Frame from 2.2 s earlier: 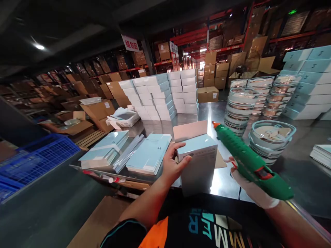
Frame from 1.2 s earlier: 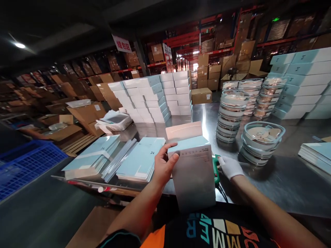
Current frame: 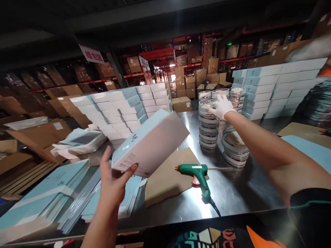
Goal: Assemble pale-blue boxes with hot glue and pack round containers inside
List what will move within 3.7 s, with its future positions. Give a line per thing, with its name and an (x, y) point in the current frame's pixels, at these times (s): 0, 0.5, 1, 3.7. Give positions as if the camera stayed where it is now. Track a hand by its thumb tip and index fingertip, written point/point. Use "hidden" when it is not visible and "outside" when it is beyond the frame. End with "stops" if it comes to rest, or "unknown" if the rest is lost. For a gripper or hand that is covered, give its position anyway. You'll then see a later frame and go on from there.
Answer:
pale-blue box: (151, 143) (168, 156) hidden (175, 182)
left hand: (137, 162)/(113, 147) (157, 179)/(143, 166) unknown
right hand: (208, 108)/(212, 102) (215, 100)/(217, 105) (204, 166)/(204, 146) unknown

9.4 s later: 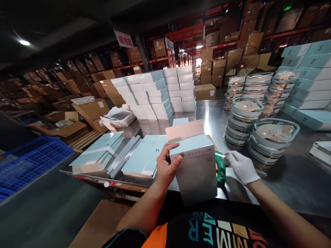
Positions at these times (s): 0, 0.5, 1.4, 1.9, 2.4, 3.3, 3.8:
pale-blue box: (195, 165) (203, 173) (169, 133) (186, 142) (210, 161) (193, 158) (187, 162)
round clear container: (247, 109) (247, 109) (244, 108) (246, 99) hidden hidden hidden
left hand: (182, 156)/(178, 146) (190, 164)/(184, 155) (162, 151)/(149, 139) (177, 159)/(165, 147) (194, 180)/(185, 163) (187, 175)/(180, 162) (177, 161)/(172, 153)

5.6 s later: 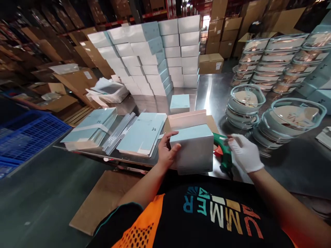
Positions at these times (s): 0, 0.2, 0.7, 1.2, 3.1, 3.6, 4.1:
pale-blue box: (192, 146) (198, 148) (192, 151) (200, 155) (181, 94) stops
pale-blue box: (143, 132) (143, 132) (143, 132) (143, 132) (143, 132) (201, 139) (210, 145)
left hand: (180, 145)/(176, 134) (187, 150)/(184, 137) (185, 156)/(188, 149) (190, 175)/(184, 152) (141, 130)/(131, 125) (176, 133)/(180, 125) (212, 145)/(182, 119)

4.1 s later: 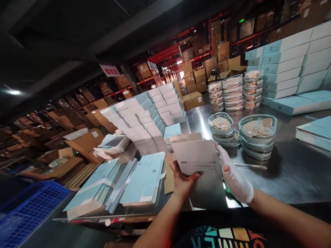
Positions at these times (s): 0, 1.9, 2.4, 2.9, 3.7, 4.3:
green hot glue gun: (227, 186) (202, 174) (212, 153) (214, 180) stops
pale-blue box: (199, 171) (185, 174) (185, 174) (193, 174) (184, 177) (164, 134)
left hand: (200, 171)/(172, 154) (173, 176)/(166, 165) (166, 174)/(162, 164) (177, 176)/(173, 164) (181, 185)/(177, 174) (158, 160)/(153, 153)
right hand: (220, 164)/(203, 145) (196, 179)/(199, 181) (208, 154)/(209, 161) (201, 151)/(199, 143) (199, 175)/(185, 171) (211, 126)/(215, 127)

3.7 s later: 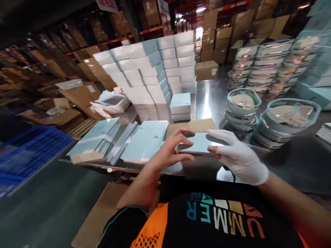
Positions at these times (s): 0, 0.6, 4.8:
green hot glue gun: (238, 162) (238, 162) (242, 146)
pale-blue box: (199, 150) (181, 100) (200, 150)
left hand: (199, 159)/(196, 146) (173, 127)/(166, 118) (197, 157)/(188, 143)
right hand: (220, 153)/(211, 146) (240, 102)/(242, 105) (229, 153)/(234, 161)

